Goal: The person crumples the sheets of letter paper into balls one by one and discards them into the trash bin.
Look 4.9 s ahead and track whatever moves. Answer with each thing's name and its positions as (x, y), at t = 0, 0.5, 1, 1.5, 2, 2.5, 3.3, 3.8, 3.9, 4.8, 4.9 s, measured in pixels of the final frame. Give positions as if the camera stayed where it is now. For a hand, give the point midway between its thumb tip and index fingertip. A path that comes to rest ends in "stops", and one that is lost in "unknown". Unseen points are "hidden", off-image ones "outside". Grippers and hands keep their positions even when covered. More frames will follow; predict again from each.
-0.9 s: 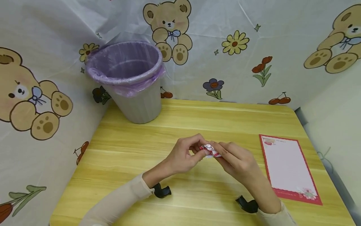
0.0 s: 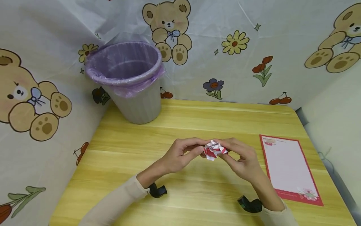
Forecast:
crumpled red and white paper ball: (214, 149) (212, 155) (209, 153) (205, 158) (207, 163) (206, 165) (203, 162) (201, 157) (200, 156) (189, 153) (187, 152)
left hand: (209, 148) (210, 153) (209, 151) (205, 154) (206, 162) (205, 165) (202, 161) (200, 154) (199, 154) (188, 151) (186, 151)
right hand: (219, 149) (215, 155) (213, 154) (213, 160) (213, 166) (211, 169) (208, 166) (205, 157) (204, 156) (198, 154) (198, 153)

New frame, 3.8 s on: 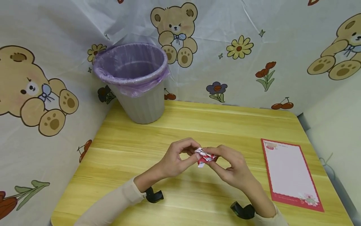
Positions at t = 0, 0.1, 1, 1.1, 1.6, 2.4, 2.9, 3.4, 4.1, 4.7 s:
crumpled red and white paper ball: (205, 157) (203, 156) (193, 153) (191, 152) (186, 150) (169, 142) (159, 132) (148, 125) (142, 121) (134, 113)
left hand: (203, 155) (202, 154) (192, 151) (190, 151) (184, 148) (167, 140) (156, 132) (146, 125) (139, 121) (130, 113)
right hand: (209, 158) (208, 157) (202, 154) (202, 153) (196, 149) (194, 141) (193, 135) (189, 130) (187, 119) (181, 107)

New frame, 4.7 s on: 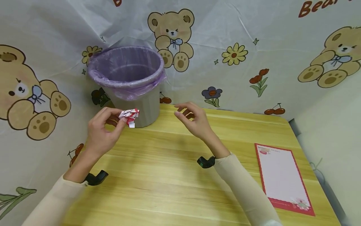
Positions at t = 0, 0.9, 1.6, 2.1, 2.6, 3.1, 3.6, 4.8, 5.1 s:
crumpled red and white paper ball: (130, 116) (126, 114) (127, 117) (127, 119) (126, 119) (124, 115) (114, 101) (115, 71) (118, 65)
left hand: (125, 116) (121, 114) (123, 117) (123, 120) (122, 119) (120, 115) (109, 102) (109, 70) (113, 64)
right hand: (178, 111) (170, 96) (168, 75) (161, 66) stops

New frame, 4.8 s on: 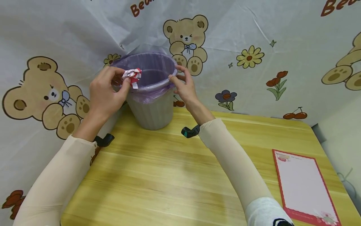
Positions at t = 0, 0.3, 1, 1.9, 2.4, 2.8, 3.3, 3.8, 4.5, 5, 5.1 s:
left hand: (127, 76) (131, 70) (135, 71) (138, 72) (145, 82) (151, 90) (161, 105) (173, 119) (183, 136) (187, 142) (188, 142)
right hand: (175, 70) (175, 70) (175, 71) (175, 71) (177, 71) (184, 77) (191, 94) (203, 114) (219, 139) (239, 146) (241, 146)

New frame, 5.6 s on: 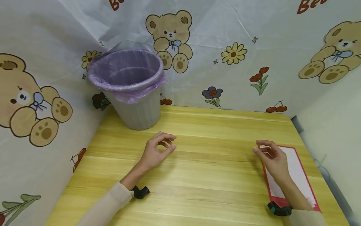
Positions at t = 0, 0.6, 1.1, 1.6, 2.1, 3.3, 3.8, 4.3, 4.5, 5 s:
red-bordered letter paper sheet: (286, 175) (286, 175) (282, 175) (272, 174) (247, 172) (205, 165) stops
left hand: (177, 143) (176, 144) (176, 146) (178, 149) (182, 153) (187, 158) (187, 161) (189, 166) (189, 166) (189, 169)
right hand: (260, 147) (296, 163) (293, 165) (275, 166) (249, 166) (209, 160) (219, 161) (224, 166) (223, 167) (222, 169)

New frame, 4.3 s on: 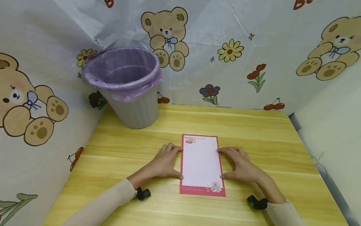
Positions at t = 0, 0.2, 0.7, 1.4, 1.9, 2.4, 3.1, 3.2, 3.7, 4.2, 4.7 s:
left hand: (186, 164) (186, 164) (186, 167) (185, 163) (188, 153) (186, 146) (188, 146) (188, 146) (189, 149) unknown
right hand: (221, 164) (220, 165) (219, 167) (220, 164) (225, 156) (226, 152) (225, 148) (226, 149) (225, 152) unknown

